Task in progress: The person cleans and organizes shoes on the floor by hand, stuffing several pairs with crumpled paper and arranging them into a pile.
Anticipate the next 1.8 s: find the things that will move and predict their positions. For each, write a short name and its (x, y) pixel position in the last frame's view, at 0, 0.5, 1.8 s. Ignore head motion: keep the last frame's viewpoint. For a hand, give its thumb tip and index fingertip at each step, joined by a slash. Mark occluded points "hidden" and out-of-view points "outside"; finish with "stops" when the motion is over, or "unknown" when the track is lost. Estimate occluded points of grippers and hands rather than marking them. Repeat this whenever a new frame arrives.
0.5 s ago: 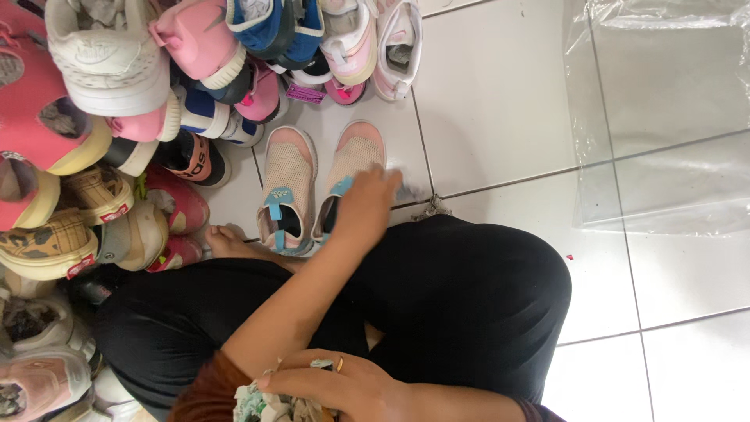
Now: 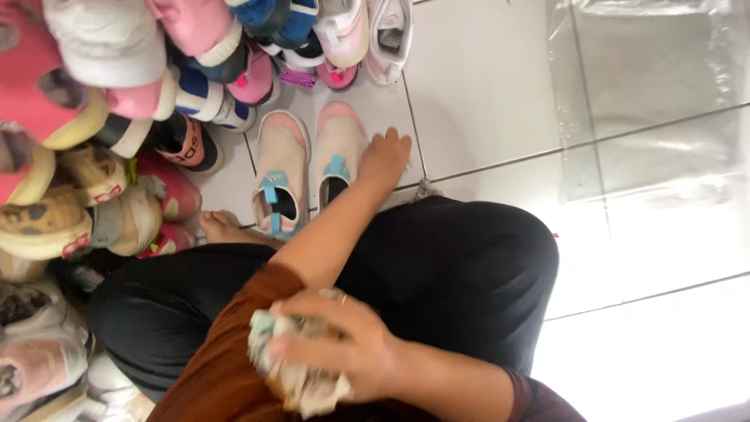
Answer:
crumpled printed paper wad with brown patches: (299, 358) (273, 337) (303, 305)
crumpled white-grey paper: (368, 169) (339, 161) (403, 180)
left hand: (389, 155)/(398, 147) (338, 176)/(337, 144) (369, 193)/(367, 185)
right hand: (289, 387)/(278, 346) (265, 347)/(252, 306) (287, 320)/(296, 263)

